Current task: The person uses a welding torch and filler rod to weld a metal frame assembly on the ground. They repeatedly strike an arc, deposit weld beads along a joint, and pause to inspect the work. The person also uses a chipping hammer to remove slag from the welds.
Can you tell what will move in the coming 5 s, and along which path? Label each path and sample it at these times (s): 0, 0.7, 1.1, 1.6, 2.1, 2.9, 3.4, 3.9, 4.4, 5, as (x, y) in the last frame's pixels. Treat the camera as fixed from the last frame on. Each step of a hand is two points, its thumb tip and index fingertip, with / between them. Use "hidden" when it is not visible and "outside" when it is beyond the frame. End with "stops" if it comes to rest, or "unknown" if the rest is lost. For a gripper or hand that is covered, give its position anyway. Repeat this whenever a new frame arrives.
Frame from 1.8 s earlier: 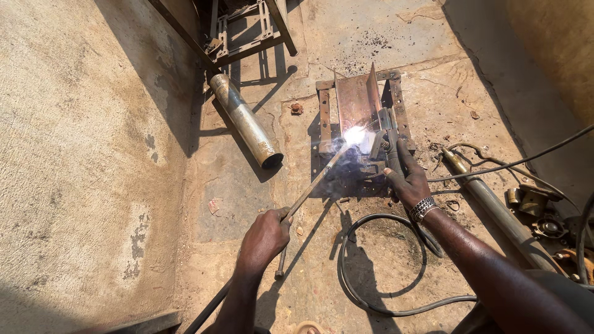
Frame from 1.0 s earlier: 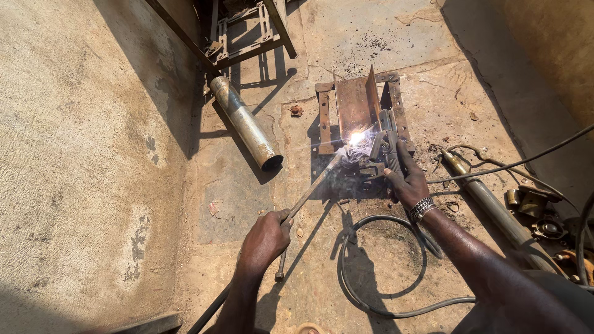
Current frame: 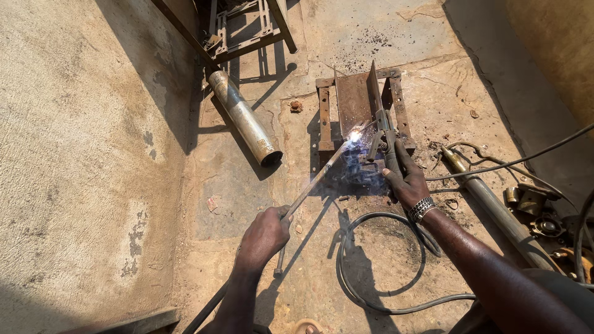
long steel rod with forked tip: (282, 222) (283, 222) (282, 221) (278, 222) (275, 227) (261, 211) (267, 220) (265, 213) (263, 220) (259, 216)
welding electrode holder with cable: (389, 148) (387, 149) (386, 149) (385, 151) (454, 151) (503, 183) (497, 178) (484, 176) (469, 176) (459, 182)
left hand: (288, 218)/(288, 212) (290, 218)/(290, 217) (289, 217)/(289, 220) (289, 216)/(288, 213) (292, 219)/(288, 219) (274, 209)/(265, 211) (274, 220)/(267, 218) (274, 215)/(265, 213) stops
right hand: (387, 173)/(402, 141) (383, 174)/(398, 142) (383, 173)/(397, 141) (382, 179)/(392, 142) (438, 174)/(443, 165) (494, 189)/(491, 191) (491, 193)/(487, 196) (477, 191)/(471, 189) (462, 187)/(460, 189) (454, 197)/(453, 195)

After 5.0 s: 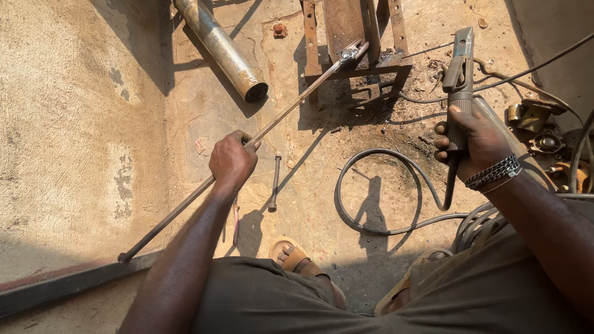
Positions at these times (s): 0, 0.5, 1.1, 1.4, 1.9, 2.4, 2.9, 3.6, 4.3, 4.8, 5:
long steel rod with forked tip: (245, 148) (250, 153) (252, 158) (255, 157) (255, 154) (260, 160) (250, 148) stops
welding electrode holder with cable: (460, 90) (442, 99) (436, 102) (416, 116) (337, 174) (333, 170) stops
long steel bolt: (276, 183) (276, 183) (276, 183) (276, 183) (276, 183) (274, 180) (340, 145) (368, 55) (363, 54) (363, 56) (366, 49)
left hand: (258, 144)/(250, 146) (260, 155)/(250, 151) (265, 156)/(257, 159) (266, 158)/(255, 160) (265, 159)/(257, 152) (269, 161)/(262, 160) (256, 148)/(249, 145) (258, 142)/(251, 145) stops
right hand: (453, 108)/(452, 107) (437, 116)/(434, 114) (432, 120)/(428, 113) (405, 142)/(411, 126) (333, 199)/(330, 177) (265, 220)/(260, 199) (343, 144)/(339, 138) (375, 71)/(368, 59) (375, 77)/(366, 58) (380, 70)/(366, 51) (380, 71)/(367, 53)

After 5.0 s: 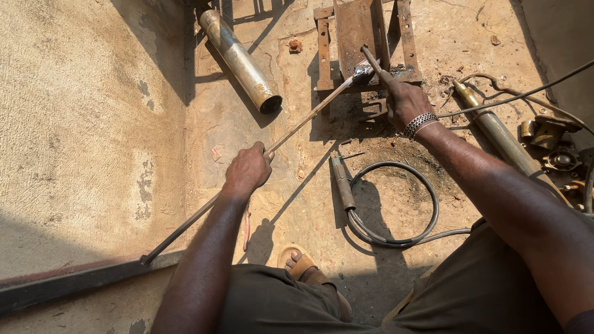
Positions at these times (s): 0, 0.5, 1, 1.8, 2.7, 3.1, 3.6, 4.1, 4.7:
long steel bolt: (377, 68) (376, 73) (376, 81) (383, 77) (373, 80) (375, 62) (382, 61) (380, 76) (369, 77)
left hand: (272, 154)/(262, 155) (271, 156)/(263, 155) (272, 156)/(263, 156) (270, 157)/(263, 156) (273, 151)/(267, 168) (274, 150)/(271, 168) (273, 151)/(268, 168) (276, 156)/(271, 164) (276, 155)/(275, 170)

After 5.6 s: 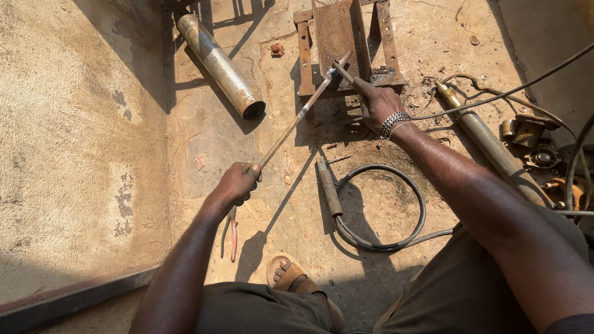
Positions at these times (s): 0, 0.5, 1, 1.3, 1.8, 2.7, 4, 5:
long steel rod with forked tip: (253, 173) (253, 172) (254, 172) (254, 173) (254, 172) (256, 173) (259, 175) (268, 185)
long steel bolt: (352, 81) (355, 81) (353, 89) (353, 89) (357, 85) (352, 93) (357, 74) (353, 92)
left hand: (259, 164)/(258, 181) (259, 165)/(256, 182) (262, 167)/(257, 174) (261, 167)/(257, 177) (261, 166)/(256, 180) (260, 168)/(260, 186) (262, 168)/(263, 185) (271, 174)/(271, 192)
right hand: (367, 98)/(357, 78) (371, 99)/(359, 81) (371, 102)/(355, 83) (369, 109)/(357, 90) (374, 102)/(365, 81) (368, 112)/(358, 88) (362, 100)/(364, 85) (354, 105)/(343, 112)

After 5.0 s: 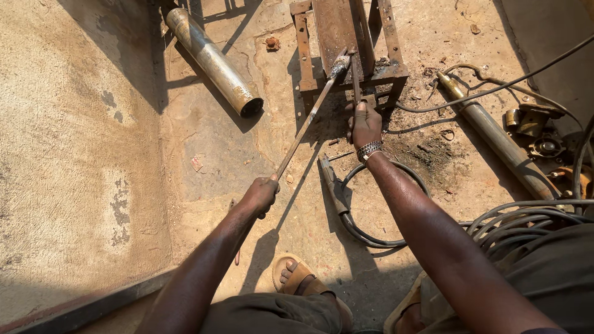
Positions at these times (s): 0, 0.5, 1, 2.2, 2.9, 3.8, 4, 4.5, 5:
long steel bolt: (356, 85) (361, 74) (366, 70) (354, 85) (370, 69) (356, 85) (373, 59) (362, 91) (368, 70)
left hand: (275, 173)/(275, 192) (276, 175)/(278, 193) (279, 175)/(280, 194) (281, 177)/(282, 193) (286, 180)/(287, 187) (286, 181)/(286, 192) (285, 180)/(284, 191) (280, 179)/(273, 177) (274, 170)/(269, 174)
right hand: (358, 99)/(347, 106) (359, 99)/(362, 77) (362, 100)/(364, 78) (365, 106)/(360, 79) (367, 101)/(372, 74) (367, 101)/(366, 71) (368, 94)/(369, 66) (370, 115)/(369, 87) (370, 105)/(375, 78)

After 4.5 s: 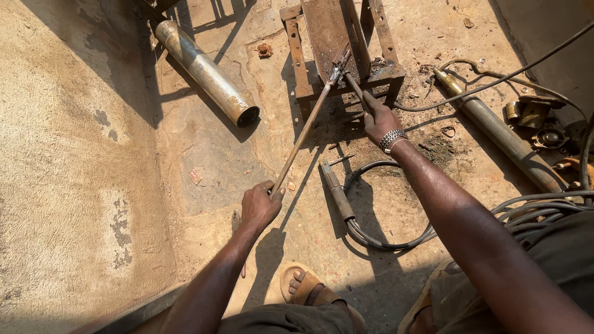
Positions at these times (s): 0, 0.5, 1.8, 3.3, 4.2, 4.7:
long steel bolt: (359, 93) (365, 72) (369, 53) (356, 77) (360, 58) (364, 66)
left hand: (282, 188)/(275, 186) (276, 179)/(271, 183) (282, 184)/(279, 184) (279, 176)/(279, 186) stops
right hand: (369, 117)/(367, 89) (369, 107)/(373, 80) (374, 92)/(372, 61) (365, 99)/(360, 75) (364, 94)/(361, 66) (372, 97)/(369, 73)

